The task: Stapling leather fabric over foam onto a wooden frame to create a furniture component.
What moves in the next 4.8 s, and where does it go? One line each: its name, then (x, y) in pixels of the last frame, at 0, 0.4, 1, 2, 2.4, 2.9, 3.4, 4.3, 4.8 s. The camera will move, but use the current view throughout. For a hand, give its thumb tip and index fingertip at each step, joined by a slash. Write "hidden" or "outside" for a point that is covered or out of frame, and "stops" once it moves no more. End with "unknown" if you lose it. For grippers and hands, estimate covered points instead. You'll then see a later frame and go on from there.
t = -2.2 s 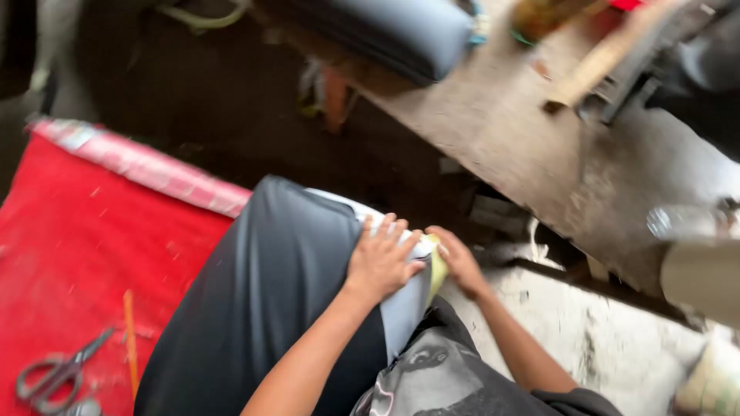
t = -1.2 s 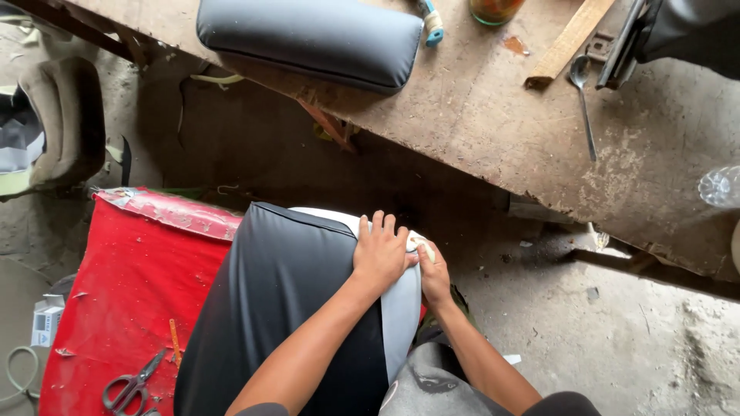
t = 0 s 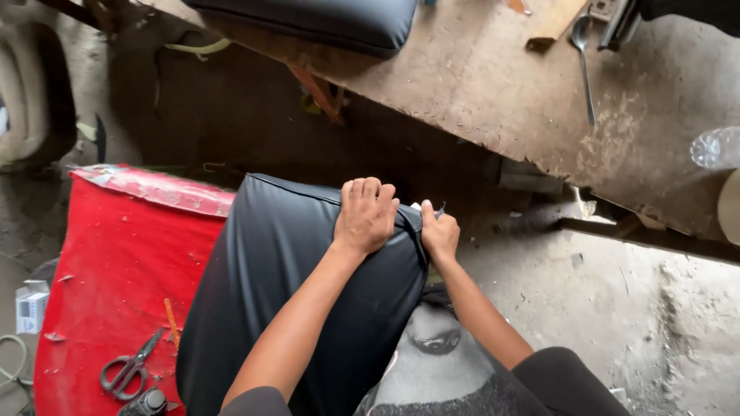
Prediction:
wooden seat frame with foam and black leather cover: (301, 300) (298, 292) (271, 289) (278, 302) (263, 291) (258, 301) (257, 318) (248, 336) (255, 331)
left hand: (401, 201)/(386, 196) (406, 205)/(388, 211) (342, 205)/(324, 178) (244, 201)/(220, 171) (341, 201)/(297, 177) (368, 201)/(347, 178) (386, 208)/(381, 213) (261, 251)/(218, 245) (267, 251)/(221, 249)
right hand: (425, 202)/(425, 222) (412, 208)/(413, 224) (351, 177)/(355, 195) (347, 194)/(349, 197) (351, 193)/(355, 199) (332, 187)/(330, 191) (332, 182)/(332, 191) (347, 205)/(349, 216) (349, 210)/(357, 221)

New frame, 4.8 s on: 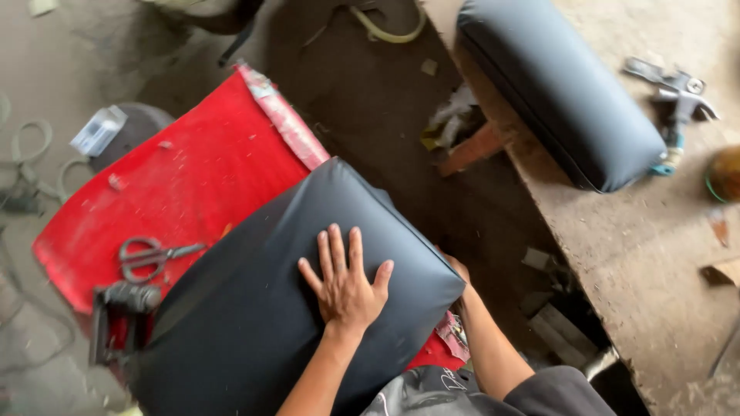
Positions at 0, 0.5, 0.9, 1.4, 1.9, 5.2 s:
wooden seat frame with foam and black leather cover: (301, 306) (301, 301) (288, 308) (280, 286) (276, 305) (310, 387)
left hand: (389, 262)/(354, 231) (379, 198)/(342, 173) (369, 165)/(336, 165) (373, 156)/(340, 156) (363, 161)/(353, 171) outside
right hand: (432, 256)/(432, 269) (435, 273)/(442, 286) (427, 284)/(424, 274) (361, 152)/(372, 185) (374, 167)/(386, 183) outside

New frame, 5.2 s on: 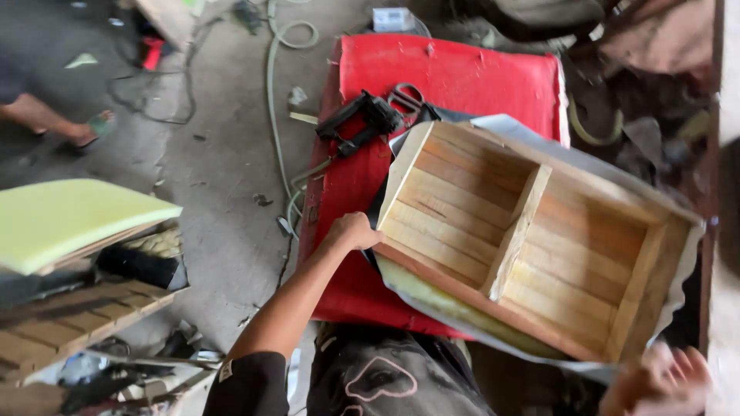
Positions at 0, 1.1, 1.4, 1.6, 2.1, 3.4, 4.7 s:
wooden seat frame with foam and black leather cover: (532, 243) (507, 215) (507, 217) (500, 219) (496, 215) (520, 230) (520, 232)
black pneumatic staple gun: (360, 120) (360, 120) (360, 120) (360, 120) (360, 120) (318, 220) (318, 166)
left hand: (384, 236)/(363, 231) (345, 264)/(345, 265) (351, 276)/(352, 265) (366, 275)/(363, 261) (351, 269)/(360, 246) (298, 239)/(298, 235) (302, 176)/(312, 154)
right hand: (666, 353)/(690, 352) (360, 223)/(387, 208) (366, 233)/(389, 217) (384, 227)/(388, 219) (372, 238)/(383, 246) (387, 236)/(385, 244) (384, 238)/(386, 249)

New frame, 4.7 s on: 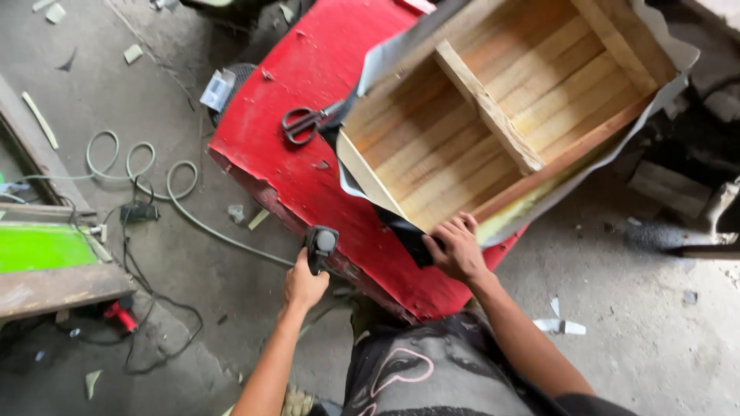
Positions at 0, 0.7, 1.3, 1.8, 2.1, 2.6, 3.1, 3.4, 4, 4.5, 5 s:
wooden seat frame with foam and black leather cover: (497, 116) (467, 129) (469, 131) (462, 134) (461, 128) (464, 135) (466, 129) (470, 127) (480, 124) (483, 135) (482, 133)
black pneumatic staple gun: (318, 248) (303, 181) (306, 180) (306, 180) (306, 180) (306, 180) (306, 180) (306, 180) (302, 190) (306, 233) (313, 230)
left hand: (321, 272)/(306, 250) (327, 195)/(319, 171) (338, 201)/(369, 175) (323, 213)/(335, 212) (323, 210)/(326, 215) (330, 207)/(330, 212) (349, 193)/(349, 192) (355, 193)/(359, 184) (314, 207)/(294, 182) (309, 250)/(314, 251) (318, 247)/(324, 239)
right hand: (422, 237)/(433, 241) (415, 209)/(422, 199) (388, 168)/(394, 158) (378, 171)/(389, 166) (381, 180)/(387, 171) (382, 181)/(387, 177) (367, 181)/(373, 198) (353, 203)/(366, 207) (352, 196)/(366, 204) stops

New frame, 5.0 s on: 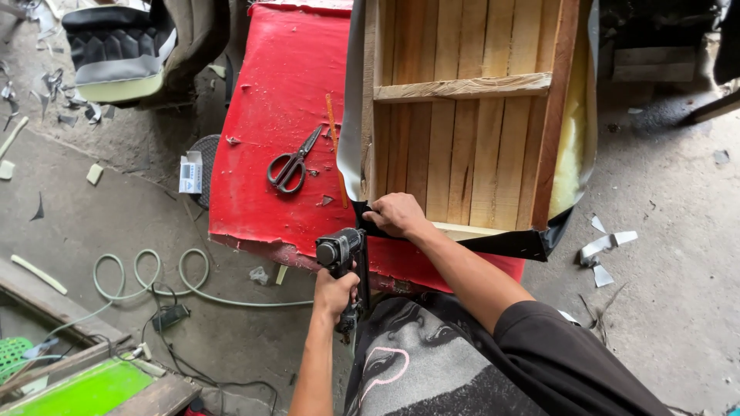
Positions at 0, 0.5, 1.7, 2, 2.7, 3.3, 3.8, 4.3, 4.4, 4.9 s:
wooden seat frame with foam and black leather cover: (466, 98) (468, 95) (483, 132) (481, 128) (460, 157) (515, 171) (489, 161) (467, 156) (476, 163) (489, 171)
black pneumatic staple gun: (345, 266) (352, 267) (289, 225) (290, 225) (274, 232) stops
left hand: (357, 280)/(359, 269) (364, 284)/(366, 275) (305, 248)/(288, 223) (308, 246)/(288, 221) (325, 217)/(325, 207) (379, 210)/(353, 199) (345, 236)/(348, 248) (363, 245)/(365, 254) (372, 249)/(376, 253) (396, 251)/(396, 252)
right hand: (366, 215)/(382, 219) (365, 216)/(382, 216) (496, 309)/(508, 278) (567, 253)/(590, 229) (467, 196)/(489, 198) (385, 176)/(406, 156) (356, 186)/(376, 161) (373, 197)/(388, 166) (387, 197)/(400, 171) (378, 229)/(399, 240)

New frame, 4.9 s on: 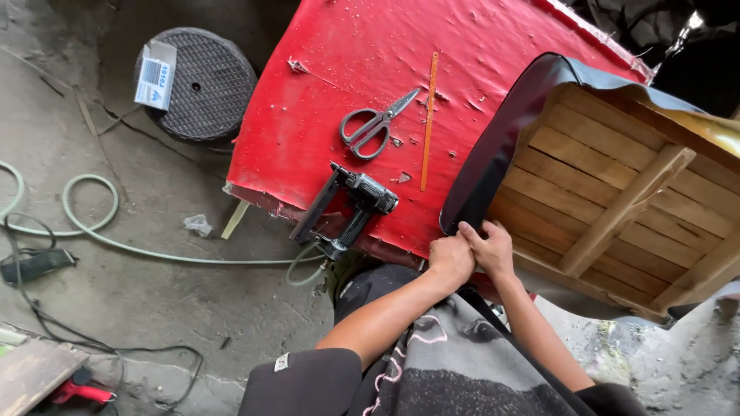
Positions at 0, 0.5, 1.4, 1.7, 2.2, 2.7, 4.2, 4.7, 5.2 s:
wooden seat frame with foam and black leather cover: (613, 202) (635, 199) (612, 220) (612, 217) (620, 217) (628, 216) (612, 209) (606, 211) (619, 215)
black pneumatic staple gun: (349, 208) (346, 197) (444, 246) (439, 251) (403, 235) (358, 196) (383, 202) stops
left hand: (467, 247)/(462, 246) (359, 219)/(356, 191) (434, 263)/(431, 252) (428, 268)/(425, 258) (394, 255)/(393, 239) (362, 224)/(355, 188) (434, 207)/(431, 210) (431, 202)/(434, 206) (457, 200)/(470, 199)
right hand: (462, 224)/(475, 237) (470, 223)/(480, 232) (478, 226)/(481, 235) (478, 228)/(480, 236) (476, 226)/(481, 235) (524, 296)/(535, 302) (486, 182)/(517, 171) (479, 180)/(510, 170) (491, 191)/(504, 176)

